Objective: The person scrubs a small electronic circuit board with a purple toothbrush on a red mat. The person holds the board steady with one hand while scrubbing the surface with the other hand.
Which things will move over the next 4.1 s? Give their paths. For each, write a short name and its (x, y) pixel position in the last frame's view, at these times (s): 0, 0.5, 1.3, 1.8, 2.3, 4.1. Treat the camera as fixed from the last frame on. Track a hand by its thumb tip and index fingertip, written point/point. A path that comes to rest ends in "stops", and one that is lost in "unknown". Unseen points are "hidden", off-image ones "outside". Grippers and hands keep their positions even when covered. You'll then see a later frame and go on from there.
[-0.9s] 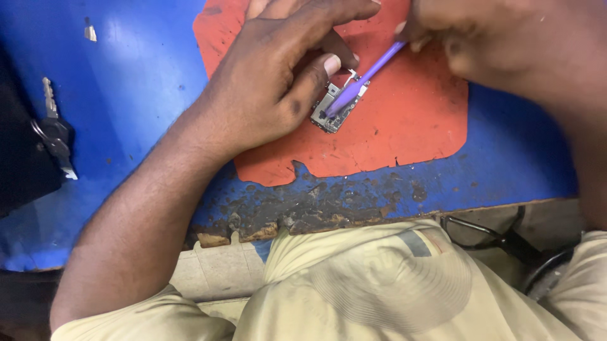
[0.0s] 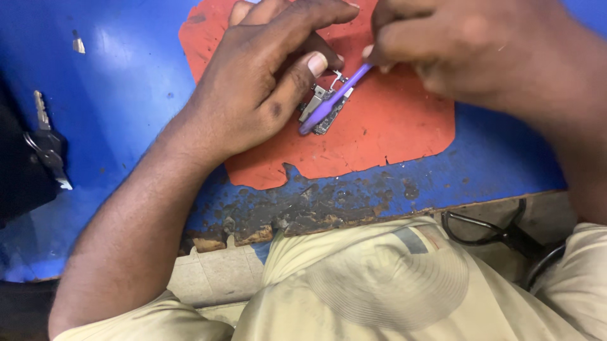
purple toothbrush: (345, 88) (367, 55) (359, 92) (368, 79) (369, 82) (361, 57)
right hand: (434, 54)/(410, 63) (433, 30)/(404, 25) (437, 61)/(400, 58) (433, 54)/(410, 47) (445, 56)/(407, 55) (438, 58)/(405, 52)

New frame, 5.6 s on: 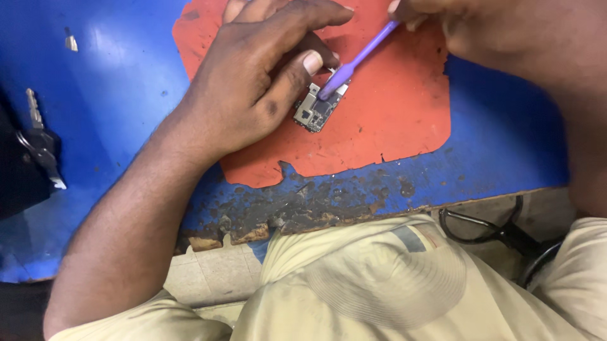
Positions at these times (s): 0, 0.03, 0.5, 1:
purple toothbrush: (363, 55) (360, 57) (338, 102) hidden
left hand: (309, 60)/(336, 15) (309, 59)/(337, 15) (310, 61)/(337, 20) (292, 68)/(336, 16)
right hand: (435, 62)/(388, 60) (435, 62)/(388, 60) (415, 62)/(382, 63) unknown

